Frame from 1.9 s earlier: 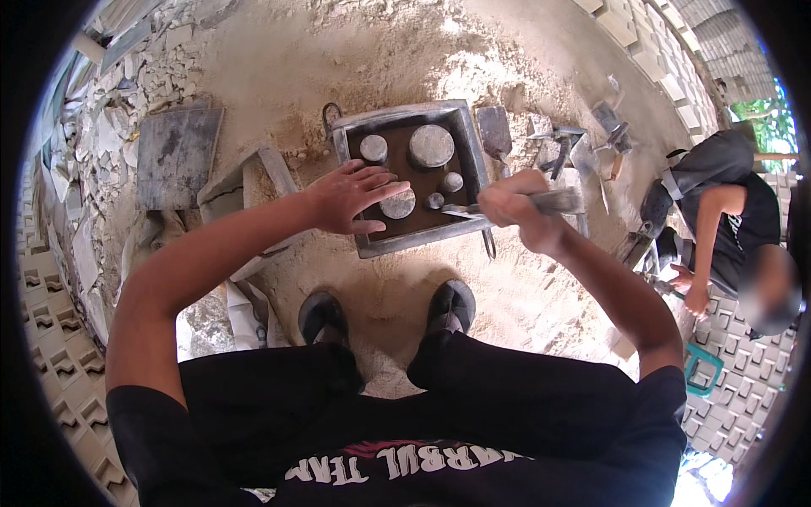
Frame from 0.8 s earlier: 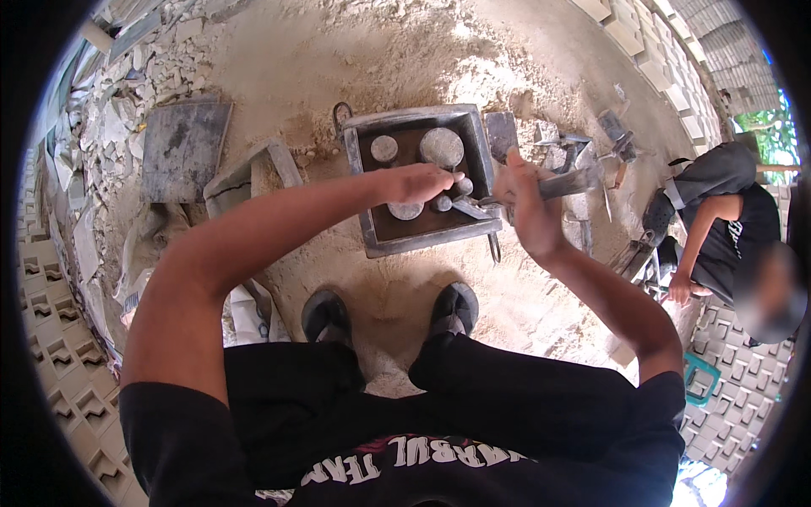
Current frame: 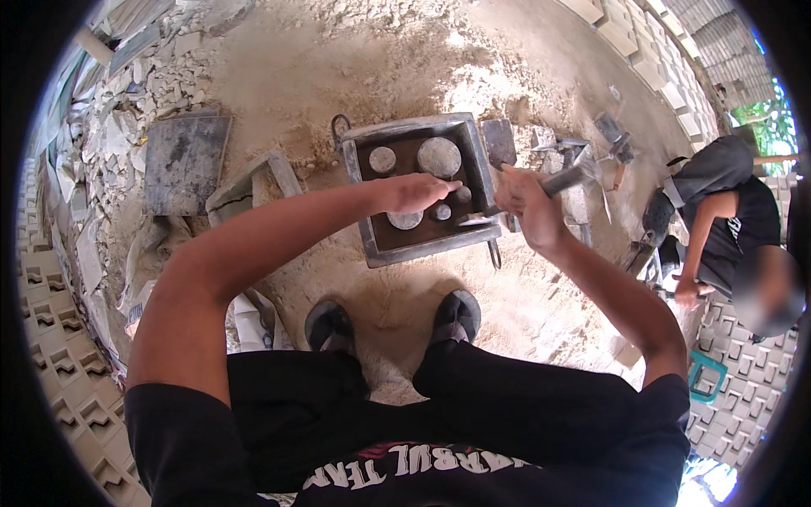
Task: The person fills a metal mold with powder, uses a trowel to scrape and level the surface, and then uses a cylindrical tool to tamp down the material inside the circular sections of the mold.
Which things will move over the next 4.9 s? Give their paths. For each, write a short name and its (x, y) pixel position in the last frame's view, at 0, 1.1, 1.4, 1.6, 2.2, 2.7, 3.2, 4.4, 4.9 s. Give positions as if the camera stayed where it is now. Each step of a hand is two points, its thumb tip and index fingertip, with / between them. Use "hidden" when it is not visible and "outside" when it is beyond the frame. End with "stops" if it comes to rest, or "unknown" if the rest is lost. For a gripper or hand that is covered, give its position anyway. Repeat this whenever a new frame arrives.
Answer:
metal tamping rod with flat blade: (530, 193) (477, 183) (402, 193) (391, 198) (370, 215) (412, 216) (435, 191) (481, 215) (499, 234)
left hand: (446, 189)/(460, 184) (510, 198)/(481, 214) (451, 180)/(426, 219) (439, 188)/(412, 227) (419, 190)/(396, 232) (456, 206)/(434, 235) (469, 194)/(452, 219) (385, 173)/(389, 126) (381, 174)/(390, 127)
right hand: (511, 177)/(517, 211) (485, 226)/(485, 184) (478, 219)/(488, 186) (479, 218)/(487, 187) (478, 221)/(482, 193) (477, 220)/(482, 194) (478, 220)/(487, 189) (476, 189)/(491, 236) (489, 209)/(509, 245)

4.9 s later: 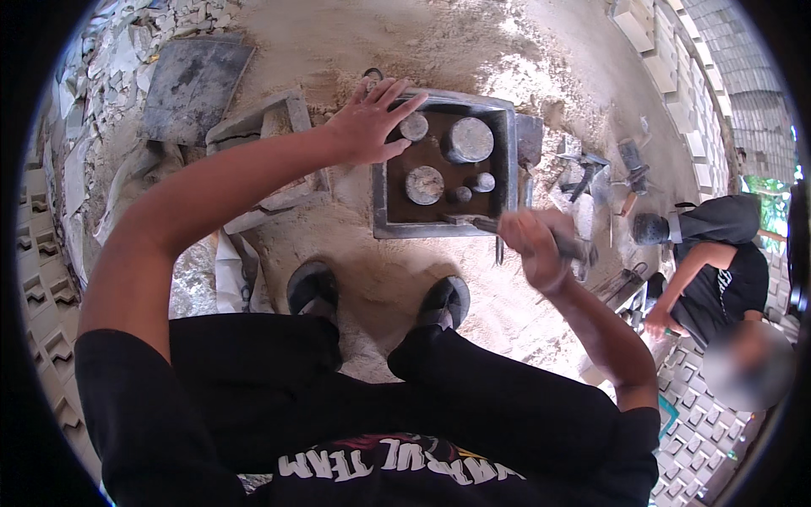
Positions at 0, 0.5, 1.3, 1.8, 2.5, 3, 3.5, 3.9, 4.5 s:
metal tamping rod with flat blade: (526, 236) (557, 218) (558, 225) (553, 230) (537, 213) (499, 225) (486, 240) (427, 223) (425, 158)
left hand: (404, 141)/(426, 95) (403, 138)/(419, 91) (412, 124)/(417, 82) (415, 123)/(421, 83) (412, 122)/(414, 82) (417, 121)/(418, 82) (418, 122)/(416, 83) (412, 116)/(415, 85) (410, 173)/(430, 132)
right hand: (523, 209)/(532, 249) (583, 188)/(576, 229) (606, 210)/(588, 251) (570, 203)/(562, 235) (536, 178)/(525, 219) (481, 186)/(476, 220) (451, 198)/(448, 227) (398, 191)/(409, 215) (429, 215)/(441, 179)

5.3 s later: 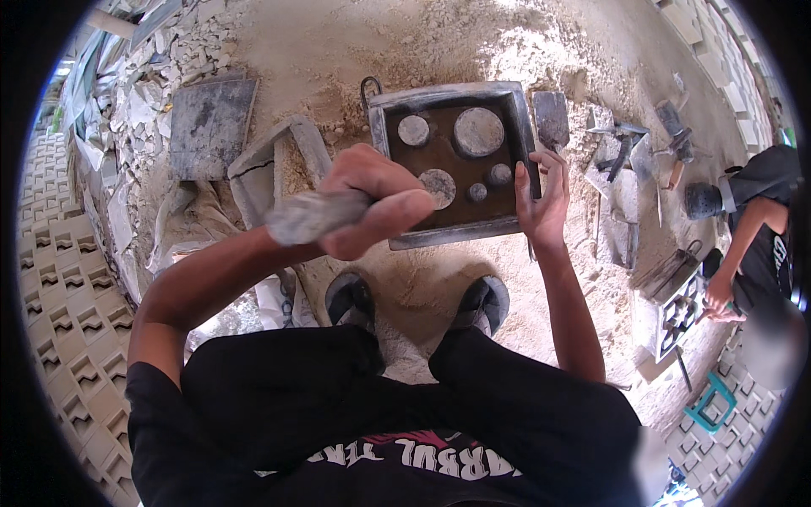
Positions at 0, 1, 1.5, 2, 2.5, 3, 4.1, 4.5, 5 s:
metal tamping rod with flat blade: (348, 207) (365, 153) (360, 117) (375, 92) (395, 118) (408, 152) (411, 226) (467, 221) (436, 165)
left hand: (422, 201)/(377, 214) (417, 155)/(381, 169) (410, 113)/(392, 131) (418, 86)/(401, 116) (440, 119)/(404, 142) (444, 146)/(407, 168) (441, 222)/(421, 219) (388, 176)/(399, 136) (407, 95)/(404, 96)
right hand: (521, 169)/(537, 159) (526, 167)/(532, 163) (530, 172)/(533, 169) (529, 175)/(534, 172) (531, 173)/(535, 170) (531, 172)/(535, 171) (517, 183)/(526, 168) (438, 203)/(437, 222) (431, 109)/(427, 145)

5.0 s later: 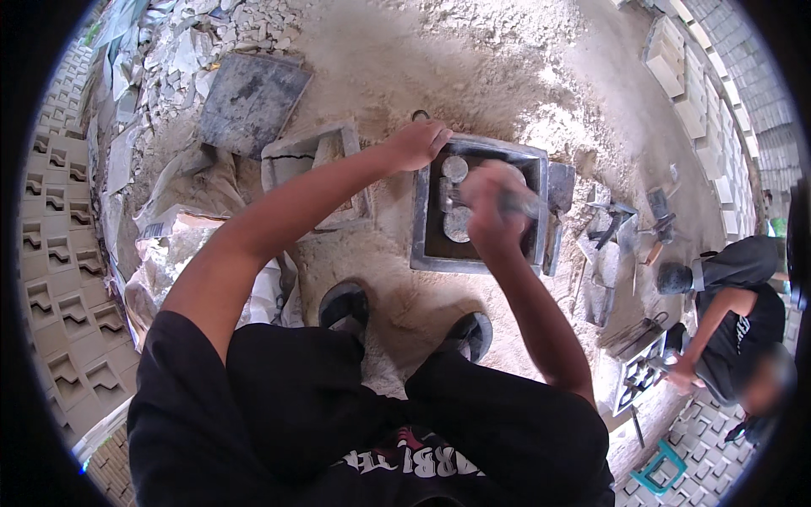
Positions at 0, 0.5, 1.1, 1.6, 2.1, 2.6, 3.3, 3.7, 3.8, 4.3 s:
metal tamping rod with flat blade: (492, 199) (504, 200) (550, 197) (540, 167) (509, 168) (487, 199) (488, 171) (510, 187) (490, 181) (496, 188)
right hand: (504, 156)/(485, 182) (465, 184)/(479, 205) (529, 148)/(514, 182) (527, 133)/(524, 168) (483, 161)/(494, 186) (451, 186)/(459, 202) (458, 166)/(468, 188) (460, 168)/(465, 188) (452, 169)/(458, 188) (451, 167)/(454, 185)

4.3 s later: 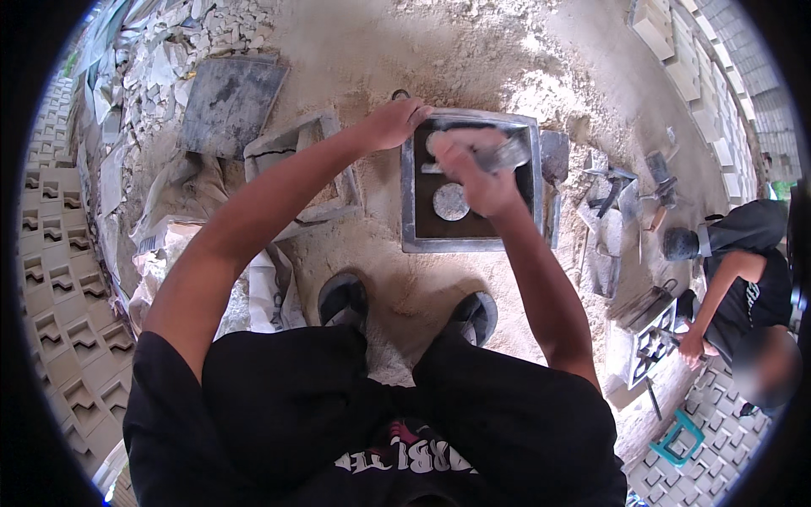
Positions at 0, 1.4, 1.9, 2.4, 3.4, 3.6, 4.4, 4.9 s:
metal tamping rod with flat blade: (479, 160) (515, 203) (545, 191) (528, 181) (533, 231) (529, 229) (546, 221) (550, 226)
right hand: (427, 143)/(433, 161) (479, 143)/(475, 174) (545, 149)/(525, 182) (510, 139)/(502, 186) (497, 186)/(496, 222) (493, 202)/(500, 232) (511, 214)/(520, 237) (528, 214)/(531, 236)

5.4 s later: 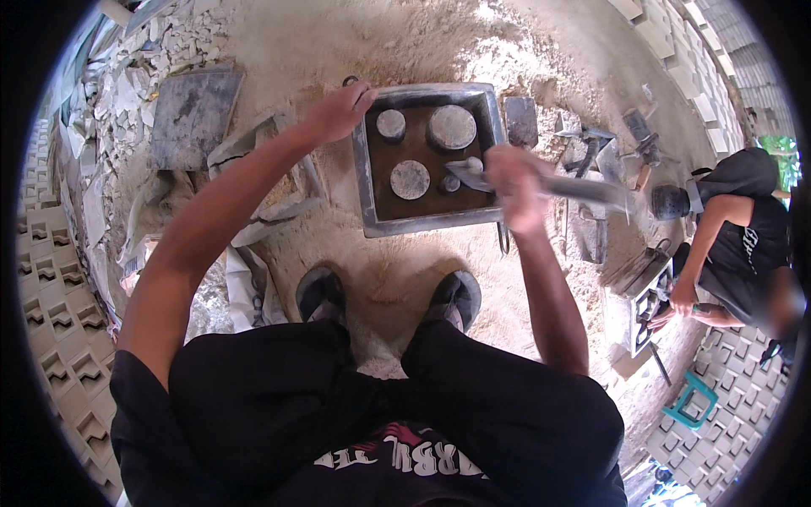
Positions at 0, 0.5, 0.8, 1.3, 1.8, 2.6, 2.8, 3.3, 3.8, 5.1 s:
metal tamping rod with flat blade: (532, 184) (495, 142) (494, 135) (494, 199) (517, 199) (506, 163) (507, 147) (465, 115) (406, 112) (427, 202)
right hand: (498, 152)/(499, 181) (448, 124)/(456, 151) (457, 102)/(459, 145) (458, 208)/(485, 217) (491, 188)/(504, 211) (491, 131)/(483, 167) (487, 118)/(487, 157) (415, 121)/(450, 144) (394, 67)/(395, 114) (392, 221)/(434, 217)

